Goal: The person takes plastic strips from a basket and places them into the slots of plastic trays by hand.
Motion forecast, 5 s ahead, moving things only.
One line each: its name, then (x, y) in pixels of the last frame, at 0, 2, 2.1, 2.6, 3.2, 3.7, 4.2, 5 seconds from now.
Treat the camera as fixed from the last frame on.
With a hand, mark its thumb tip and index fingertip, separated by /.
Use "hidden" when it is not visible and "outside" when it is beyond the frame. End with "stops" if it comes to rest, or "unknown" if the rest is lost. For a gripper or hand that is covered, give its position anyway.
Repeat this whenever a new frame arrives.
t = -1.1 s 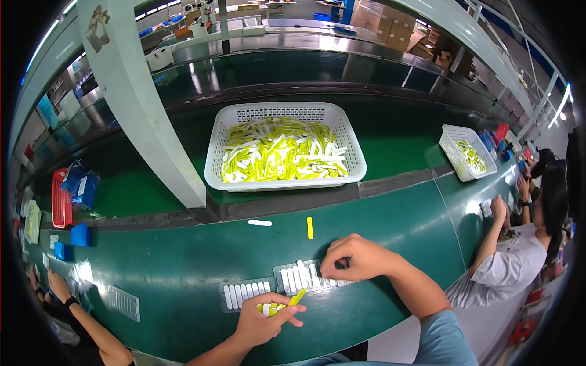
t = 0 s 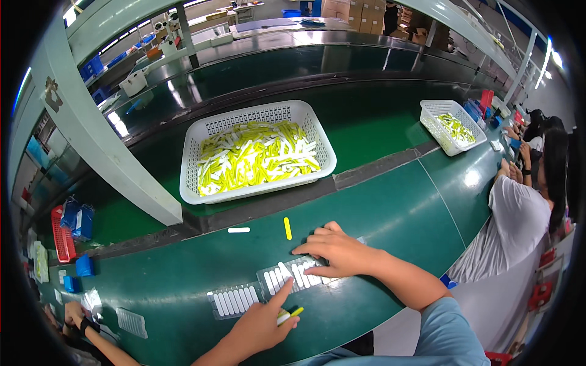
clear plastic slotted tray: (235, 300) (235, 300) (235, 300) (235, 300) (155, 304) (128, 299) stops
clear plastic slotted tray: (289, 277) (288, 274) (287, 275) (290, 281) (199, 297) (172, 296) stops
clear plastic slotted tray: (343, 261) (343, 261) (343, 261) (343, 261) (343, 261) (337, 263) (302, 286) (306, 276)
clear plastic slotted tray: (132, 322) (132, 322) (132, 322) (132, 322) (132, 322) (159, 339) (245, 308) (239, 298)
bunch of yellow and white strips: (287, 317) (202, 340) (200, 340) (200, 341) (157, 337) (184, 361) (261, 332) (223, 318)
left hand: (299, 322)/(292, 286) (215, 333)/(205, 321) (213, 333)/(204, 321) (212, 334)/(205, 323) (167, 334)/(147, 317) (187, 361)/(179, 345) (264, 332)/(267, 314) (243, 320)/(249, 315)
right hand: (312, 271)/(301, 255) (302, 292)/(289, 281) (300, 290)/(289, 280) (310, 290)/(291, 266) (218, 310)/(199, 285) (316, 288)/(305, 260) (310, 302)/(298, 272) (239, 312)/(237, 308)

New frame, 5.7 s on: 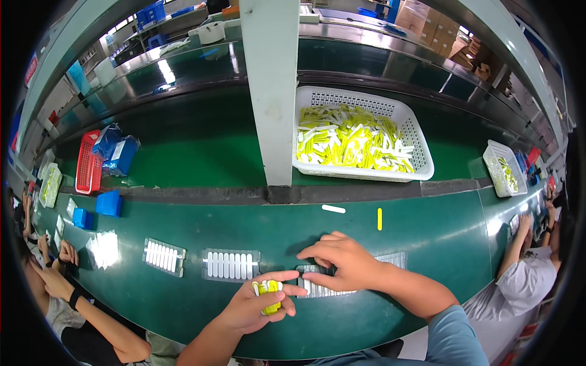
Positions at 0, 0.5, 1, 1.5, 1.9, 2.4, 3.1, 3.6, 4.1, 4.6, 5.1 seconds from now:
bunch of yellow and white strips: (268, 294) (281, 300) (279, 295) (276, 293) (279, 296) (267, 290) (275, 295) (277, 294) (264, 291) (292, 309) (290, 311)
yellow and white plastic strip: hidden hidden (295, 289) (295, 285) (301, 291) (289, 278) (334, 263) (317, 280) stops
left hand: (281, 293)/(294, 273) (297, 302)/(298, 270) (292, 295)/(293, 267) (290, 294)/(294, 270) (295, 295)/(303, 282) (286, 287)/(290, 273) (289, 299)/(296, 280) (293, 298)/(299, 277) (283, 296)/(287, 274) (294, 309)/(306, 286) (294, 309)/(306, 285)
right hand: (311, 278)/(306, 261) (303, 299)/(300, 290) (314, 292)/(300, 286) (310, 282)/(303, 276) (315, 280)/(311, 278) (322, 303)/(319, 288) (348, 255)/(342, 257) (322, 280)/(315, 247) (328, 284)/(334, 280) (336, 299)/(334, 289) (334, 306)/(327, 289)

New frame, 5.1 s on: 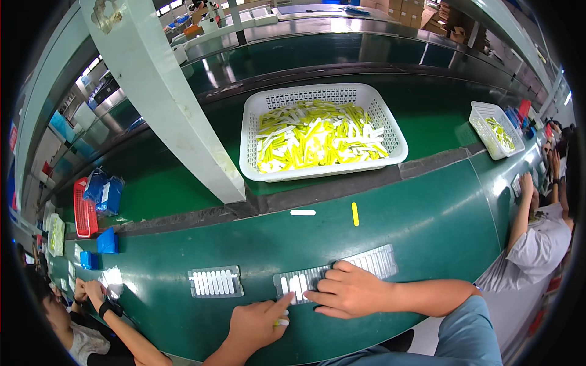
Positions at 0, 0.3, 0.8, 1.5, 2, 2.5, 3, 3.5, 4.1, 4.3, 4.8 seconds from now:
bunch of yellow and white strips: (281, 319) (284, 317) (275, 313) (271, 305) (273, 308) (284, 317) (277, 308) (275, 314) (269, 310) (275, 307) (285, 316)
yellow and white plastic strip: hidden hidden hidden (296, 275) (309, 285) (306, 286) stops
yellow and white plastic strip: hidden hidden hidden hidden hidden (294, 314) (313, 283) stops
yellow and white plastic strip: hidden hidden hidden hidden hidden hidden (284, 304) (319, 264) (315, 286) stops
left hand: (286, 317)/(292, 292) (285, 315)/(292, 291) (287, 318)/(302, 299) (288, 309)/(299, 297) (286, 311)/(297, 296) (296, 323)/(312, 307) (288, 313)/(302, 296) (292, 318)/(306, 302) (287, 310)/(298, 301) (289, 312)/(301, 295) (301, 322)/(315, 307)
right hand: (322, 310)/(311, 295) (321, 309)/(315, 295) (320, 305)/(312, 293) (304, 284)/(308, 280) (328, 311)/(317, 296) (304, 309)/(303, 302) (330, 301)/(322, 289) (337, 256)/(335, 257) (331, 294)/(336, 288) (336, 299)/(337, 288) (301, 309)/(295, 303)

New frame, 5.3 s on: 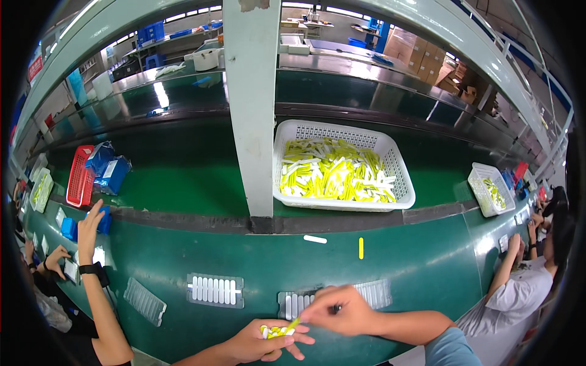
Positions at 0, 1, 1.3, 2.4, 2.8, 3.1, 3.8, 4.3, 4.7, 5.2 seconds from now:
clear plastic slotted tray: (215, 290) (215, 290) (215, 290) (215, 290) (175, 279) (173, 287) (174, 280) stops
clear plastic slotted tray: (368, 296) (368, 296) (368, 296) (368, 296) (368, 296) (368, 296) (361, 303) (356, 300) (363, 298) (363, 298)
clear plastic slotted tray: (307, 305) (307, 305) (307, 305) (271, 293) (228, 280) (227, 290) stops
clear plastic slotted tray: (145, 301) (145, 301) (145, 301) (145, 301) (145, 301) (145, 301) (171, 326) (281, 333) (301, 315) (308, 315)
bunch of yellow and white strips: (277, 332) (266, 330) (261, 328) hidden hidden hidden (187, 352) (280, 347) (292, 323) (276, 309)
yellow and white plastic strip: (294, 324) (327, 308) (322, 312) hidden hidden hidden hidden hidden hidden hidden
left hand: (295, 340)/(308, 331) (279, 332)/(293, 324) (277, 336)/(290, 330) unknown
right hand: (311, 314)/(307, 314) (332, 326)/(331, 313) (330, 327)/(327, 314) (297, 311)/(297, 290) (252, 299)/(252, 274) (254, 304)/(255, 272) (349, 308)/(348, 292) (351, 303)/(355, 294) (385, 276)/(394, 277) (388, 275)/(389, 280)

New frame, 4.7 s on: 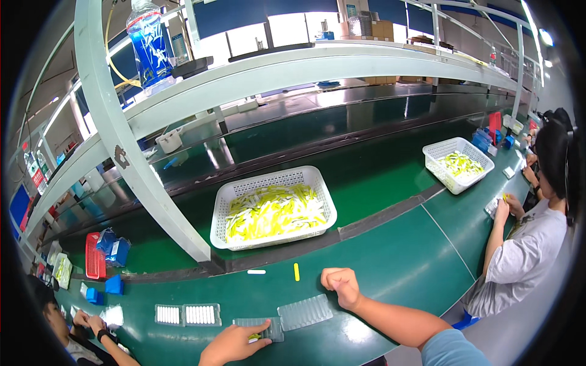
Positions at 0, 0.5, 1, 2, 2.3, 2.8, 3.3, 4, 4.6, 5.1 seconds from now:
clear plastic slotted tray: (305, 312) (305, 312) (305, 312) (305, 312) (305, 312) (305, 312) (305, 312) (305, 312) (303, 313) (316, 305)
bunch of yellow and white strips: (254, 338) (226, 322) (211, 321) (226, 317) (224, 324) (236, 332) (227, 330) (229, 329) (241, 339) (225, 323)
yellow and white plastic strip: hidden hidden hidden hidden hidden hidden (241, 322) (241, 324) (294, 309) (257, 320)
left hand: (271, 344)/(269, 322) (226, 328)/(246, 317) (201, 317)/(221, 319) (233, 318)/(240, 299) (235, 326)/(241, 308) (247, 335)/(254, 327) (234, 328)/(248, 325) (240, 328)/(244, 326) (259, 347)/(249, 323) (240, 326)/(244, 317)
right hand: (328, 290)/(339, 289) (337, 289)/(336, 294) (334, 275)/(332, 270) (332, 274)/(335, 253) (332, 272)/(334, 265) (249, 331)/(243, 321) (253, 320)/(252, 317) (246, 320)/(248, 315) (296, 313)/(301, 314) (263, 331)/(260, 325)

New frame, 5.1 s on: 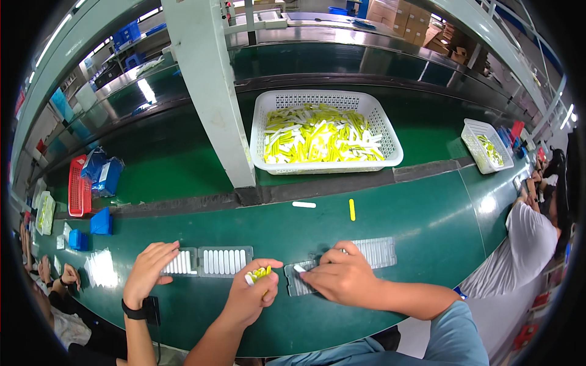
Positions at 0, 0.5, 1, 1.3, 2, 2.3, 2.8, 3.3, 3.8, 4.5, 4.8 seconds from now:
bunch of yellow and white strips: (257, 274) (264, 281) (247, 271) (264, 280) (260, 277) (283, 295) (263, 278) (257, 275) (257, 275) (274, 285) (262, 279)
yellow and white plastic strip: (301, 270) (296, 281) stops
yellow and white plastic strip: hidden (278, 272) (304, 276) stops
yellow and white plastic strip: hidden hidden hidden (277, 274) (301, 279) stops
yellow and white plastic strip: hidden hidden hidden hidden hidden (301, 283) (315, 263) (315, 282) stops
yellow and white plastic strip: hidden hidden hidden hidden hidden hidden hidden hidden (266, 266) (298, 272) (321, 271)
left hand: (280, 279)/(281, 266) (281, 281)/(287, 263) (262, 272)/(264, 252) (279, 284)/(286, 263) (276, 278)/(280, 261) (298, 298)/(308, 282) (276, 279)/(281, 264) (272, 276)/(276, 260) (270, 274)/(274, 259) (291, 289)/(298, 275) (281, 283)/(283, 263)
right hand: (310, 284)/(307, 277) (311, 292)/(303, 278) (311, 288)/(311, 281) (310, 284)/(307, 270) (318, 296)/(315, 286) (308, 282)/(303, 274) (318, 272)/(313, 266) (308, 275)/(302, 256) (302, 270)/(305, 268) (304, 272)/(308, 270) (326, 288)/(331, 278)

